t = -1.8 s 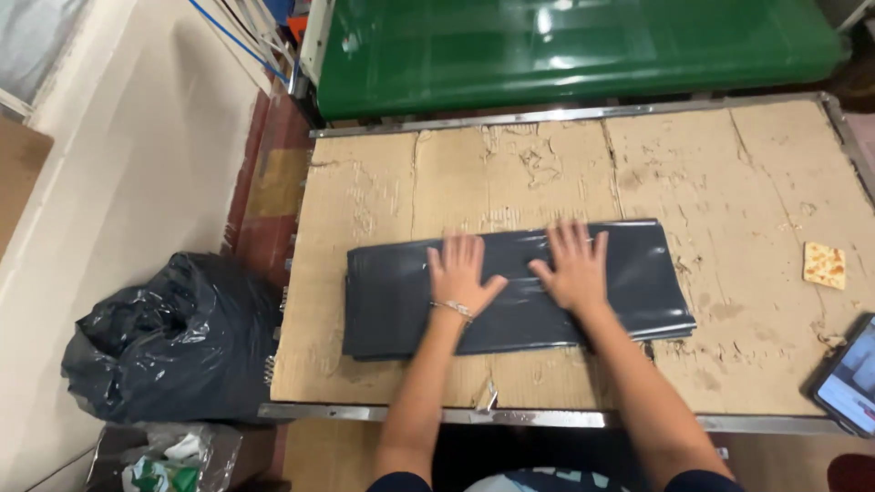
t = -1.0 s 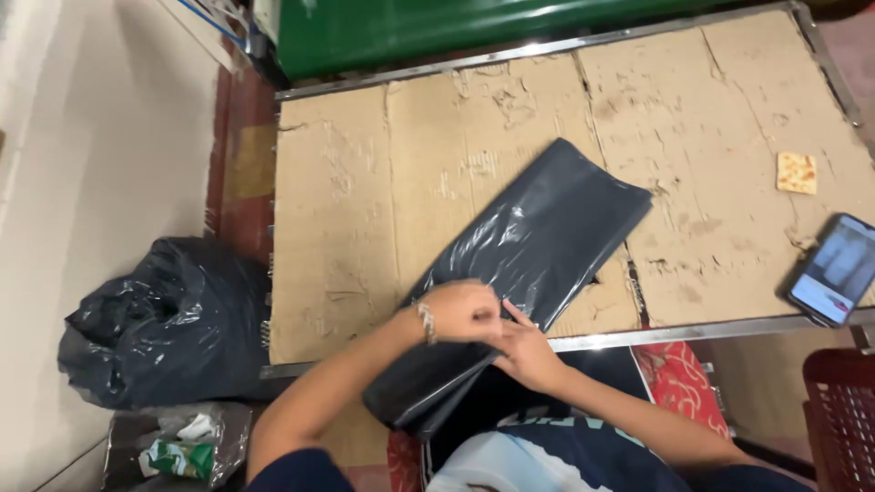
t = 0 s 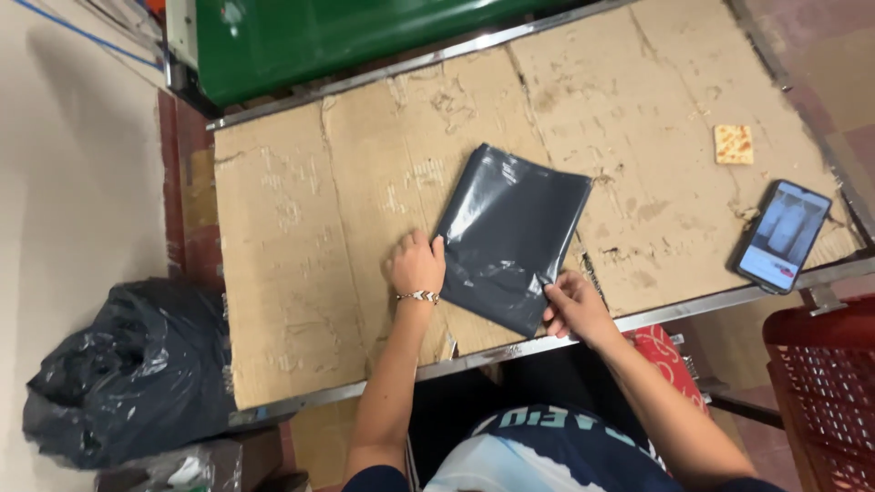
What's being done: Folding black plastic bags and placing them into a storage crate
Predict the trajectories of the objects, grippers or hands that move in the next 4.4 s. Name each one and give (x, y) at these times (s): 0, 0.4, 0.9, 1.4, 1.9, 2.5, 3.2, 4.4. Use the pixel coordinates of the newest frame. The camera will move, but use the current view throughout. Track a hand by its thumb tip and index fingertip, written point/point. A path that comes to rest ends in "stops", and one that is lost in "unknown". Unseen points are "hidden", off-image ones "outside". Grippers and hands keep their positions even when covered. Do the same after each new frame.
black plastic bag: (513, 238) (507, 244) (537, 257) outside outside outside outside hidden
left hand: (441, 238)/(425, 243) (474, 213)/(464, 202) (471, 245)/(453, 229) (621, 278)/(621, 250) outside outside (599, 289)/(592, 275) (412, 250)/(411, 257)
right hand: (545, 288)/(550, 289) (548, 264)/(577, 239) (606, 280)/(605, 269) outside outside outside outside (512, 209)/(507, 194)

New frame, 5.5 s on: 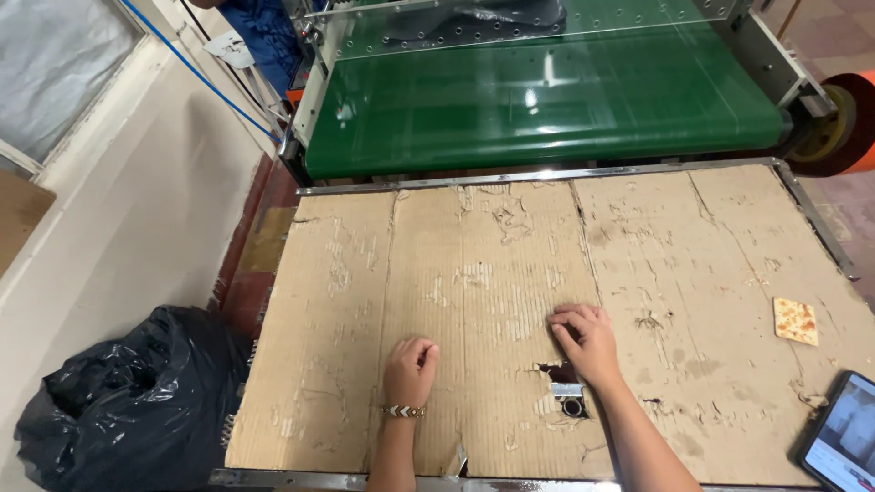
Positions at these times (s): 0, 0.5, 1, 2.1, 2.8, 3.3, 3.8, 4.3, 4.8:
black plastic bag: (474, 21) (474, 21) (474, 21) (474, 21) (480, 105) (460, 376) (435, 331) (433, 281) (451, 331)
left hand: (432, 348)/(431, 356) (432, 349)/(431, 357) (430, 349)/(429, 357) (458, 190)/(470, 195) (428, 205)/(432, 216) (345, 489)/(392, 439) (303, 189)/(313, 197) (328, 368)/(315, 391) (322, 450)/(311, 454)
right hand: (553, 325)/(548, 322) (553, 325)/(548, 323) (552, 327)/(546, 322) (548, 329)/(546, 327) (555, 327)/(552, 325) (626, 341)/(667, 315) (688, 353)/(688, 349) (635, 345)/(647, 327) (675, 444)/(691, 408)

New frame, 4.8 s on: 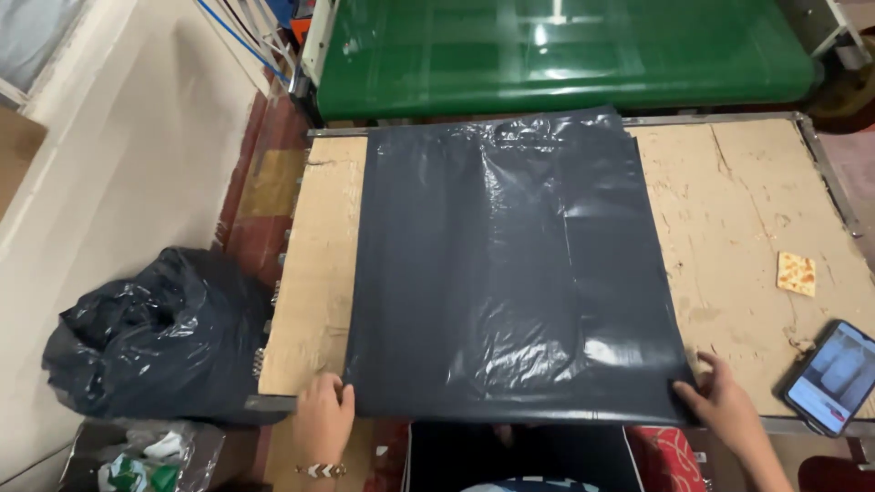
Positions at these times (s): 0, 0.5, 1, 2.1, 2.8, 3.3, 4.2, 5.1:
black plastic bag: (509, 273) (504, 246) (500, 240) (508, 279) (512, 272) (495, 295) (503, 304) (523, 311)
left hand: (353, 382)/(343, 385) (528, 245)/(521, 210) (530, 244)/(523, 207) (360, 218)/(360, 207) (380, 200)/(376, 195) (353, 328)/(359, 331) (443, 332)/(425, 295) (413, 352)/(393, 308)
right hand: (676, 380)/(693, 350) (600, 175)/(635, 156) (608, 165)/(621, 157) (655, 217)/(632, 204) (631, 192)/(635, 187) (665, 321)/(673, 329) (550, 335)/(568, 289) (546, 296)/(571, 263)

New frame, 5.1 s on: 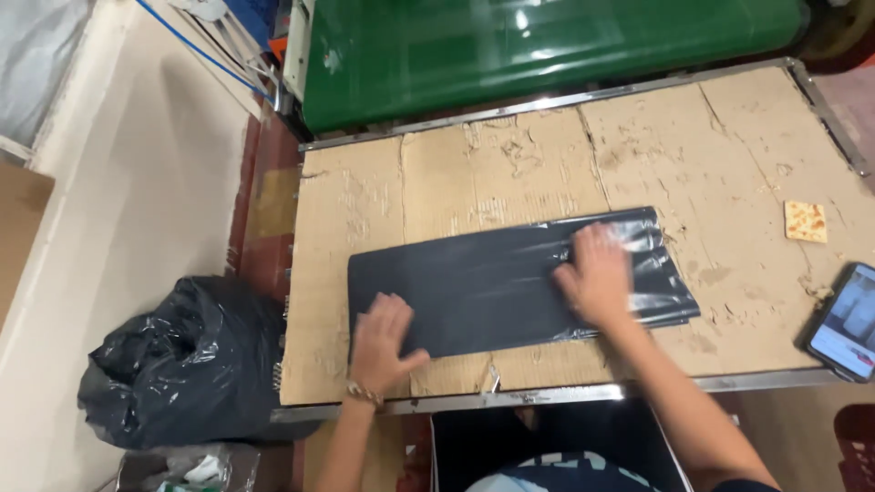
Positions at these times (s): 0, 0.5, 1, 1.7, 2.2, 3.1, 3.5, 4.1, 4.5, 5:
black plastic bag: (517, 284) (522, 324) (563, 280) (559, 282) (648, 330) outside outside outside outside outside
left hand: (427, 341)/(402, 301) (503, 360)/(496, 359) (483, 283)/(475, 285) (524, 255)/(497, 244) (592, 301)/(588, 294) outside outside outside outside (504, 315)/(496, 309)
right hand: (553, 271)/(573, 234) (502, 396)/(489, 379) (571, 351)/(574, 353) (584, 351)/(602, 342) (707, 357)/(727, 298) outside outside outside outside outside

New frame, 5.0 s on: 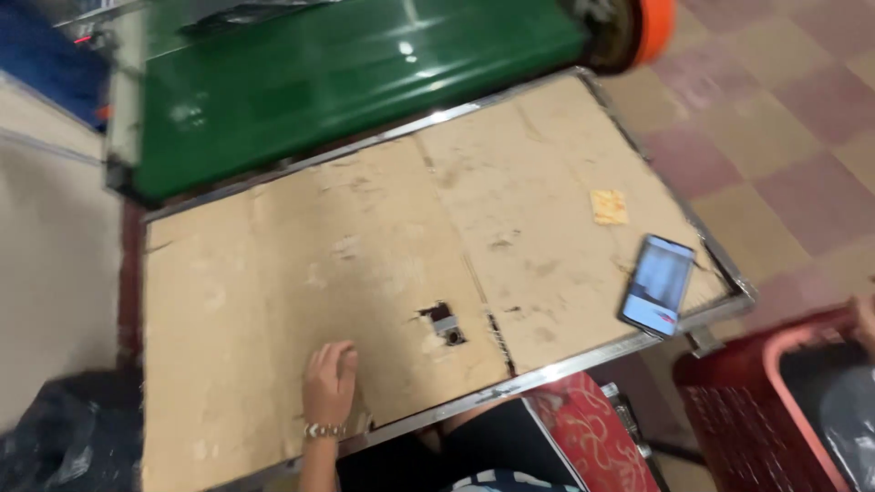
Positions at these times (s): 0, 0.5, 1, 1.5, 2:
left hand: (353, 351)/(354, 345) (323, 323)/(322, 322) (327, 324)/(328, 317) (322, 327)/(326, 330) (323, 327)/(328, 327)
right hand: (811, 305)/(822, 275) (437, 277)/(434, 264) (422, 261)/(418, 261) stops

